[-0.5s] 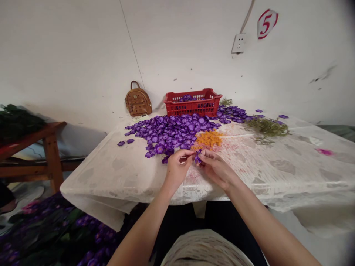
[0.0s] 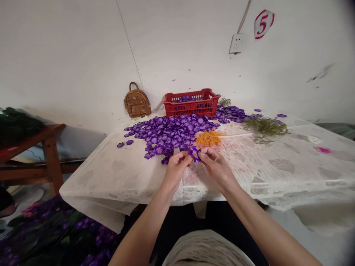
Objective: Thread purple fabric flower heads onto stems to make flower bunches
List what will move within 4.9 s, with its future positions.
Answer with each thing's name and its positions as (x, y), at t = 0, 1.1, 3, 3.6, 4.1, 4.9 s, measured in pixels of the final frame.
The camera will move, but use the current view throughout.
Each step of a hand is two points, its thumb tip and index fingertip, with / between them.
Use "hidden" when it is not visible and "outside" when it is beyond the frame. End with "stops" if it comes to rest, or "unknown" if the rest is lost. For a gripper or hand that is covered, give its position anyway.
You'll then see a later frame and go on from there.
purple flower bunch: (165, 159) (165, 159) (171, 157) (175, 151) (171, 146) (183, 163)
purple fabric flower head: (194, 153) (221, 146) (186, 168) (196, 153) (199, 144) (190, 148)
right hand: (199, 152)/(201, 159) (220, 146)/(221, 150) (183, 164)/(189, 170) (195, 148)/(201, 149) (197, 143)/(200, 141) (190, 145)/(196, 147)

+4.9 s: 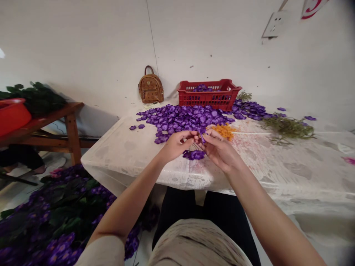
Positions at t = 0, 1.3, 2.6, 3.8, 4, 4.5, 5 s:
purple flower bunch: (194, 151) (190, 153) (179, 137) (195, 129) (193, 129) (195, 123) (199, 129)
purple fabric flower head: (202, 138) (193, 144) hidden hidden hidden hidden hidden
left hand: (196, 139)/(199, 135) (191, 141)/(195, 141) (178, 134)/(176, 135) (188, 133)/(183, 133) (189, 128)/(185, 129) (190, 119)/(189, 125) (194, 126)/(201, 122)
right hand: (202, 135)/(208, 138) (195, 138)/(201, 146) (204, 131)/(197, 131) (204, 128)/(202, 131) (205, 125)/(203, 126) (203, 120)/(203, 120) (204, 122)/(204, 120)

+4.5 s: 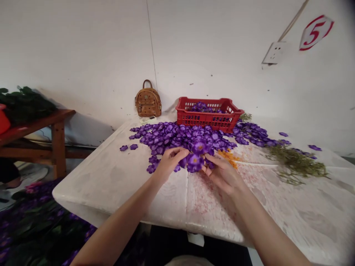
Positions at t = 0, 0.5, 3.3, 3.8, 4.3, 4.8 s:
purple flower bunch: (195, 157) (200, 162) hidden hidden (153, 168) (178, 170)
left hand: (190, 152)/(188, 158) (193, 158)/(202, 155) unknown

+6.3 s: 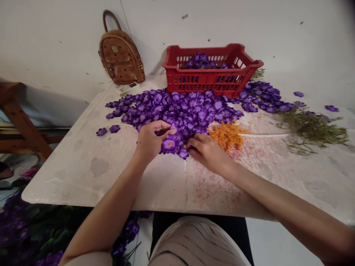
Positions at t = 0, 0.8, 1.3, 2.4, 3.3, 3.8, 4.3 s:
purple flower bunch: (171, 143) (178, 146) (187, 152) (185, 151) (187, 152) (188, 153) (188, 155)
left hand: (180, 130)/(174, 132) (179, 134)/(181, 130) (196, 138)/(197, 138) (196, 136)/(197, 137) (193, 136)/(195, 135) (194, 138)/(192, 136) (195, 139)/(193, 139)
right hand: (190, 149)/(186, 149) (196, 137)/(198, 139) (196, 134)/(202, 140) (200, 138)/(203, 141) (203, 134)/(204, 141) (200, 137)/(204, 144) (197, 139)/(201, 146)

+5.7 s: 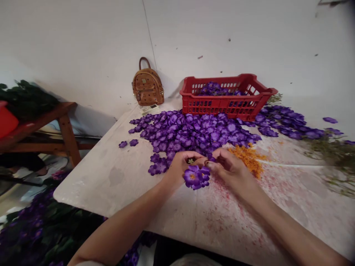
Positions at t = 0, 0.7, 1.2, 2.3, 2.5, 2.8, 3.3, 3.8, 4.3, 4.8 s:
purple flower bunch: (196, 175) (133, 195) (152, 180) (186, 181) (192, 175) (198, 177) stops
purple fabric flower head: hidden hidden hidden (200, 165) (208, 161) (212, 158) stops
small orange flower center: (207, 163) (201, 178) (210, 162) (210, 163) (216, 158) (217, 157) hidden hidden hidden hidden
left hand: (212, 161)/(208, 165) (148, 176)/(146, 175) (157, 164)/(159, 164) (196, 164)/(198, 164) (205, 154)/(204, 157) (212, 158)/(207, 162) (212, 159)/(206, 162) (210, 158)/(211, 159) (212, 158)/(210, 163) (216, 159)/(208, 165)
right hand: (205, 162)/(211, 164) (201, 177)/(208, 181) (209, 160)/(215, 167) (212, 162)/(217, 168) (216, 157)/(220, 164) (219, 156)/(221, 163) (216, 157)/(219, 163) (217, 156)/(223, 165) (218, 154)/(218, 161) (207, 164)/(212, 160)

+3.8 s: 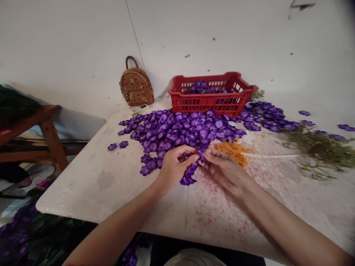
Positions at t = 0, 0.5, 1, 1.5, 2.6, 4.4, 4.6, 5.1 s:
purple flower bunch: (189, 173) (189, 173) (186, 173) (192, 168) (194, 167) (188, 156) (195, 158) (190, 157)
purple fabric flower head: (201, 155) (200, 155) (201, 154) (200, 152) (209, 155) hidden hidden hidden
left hand: (198, 155)/(198, 155) (199, 154)/(198, 159) (202, 154)/(195, 161) (196, 159)/(197, 146) (195, 154)/(198, 155) (191, 145)/(188, 147) (197, 150)/(194, 148) (190, 150)/(191, 149)
right hand: (202, 152)/(209, 160) (204, 150)/(205, 156) (195, 160)/(199, 156) (199, 156)/(203, 161) (207, 150)/(213, 157) (194, 162)/(197, 158) (201, 154)/(207, 155) (204, 147)/(203, 150)

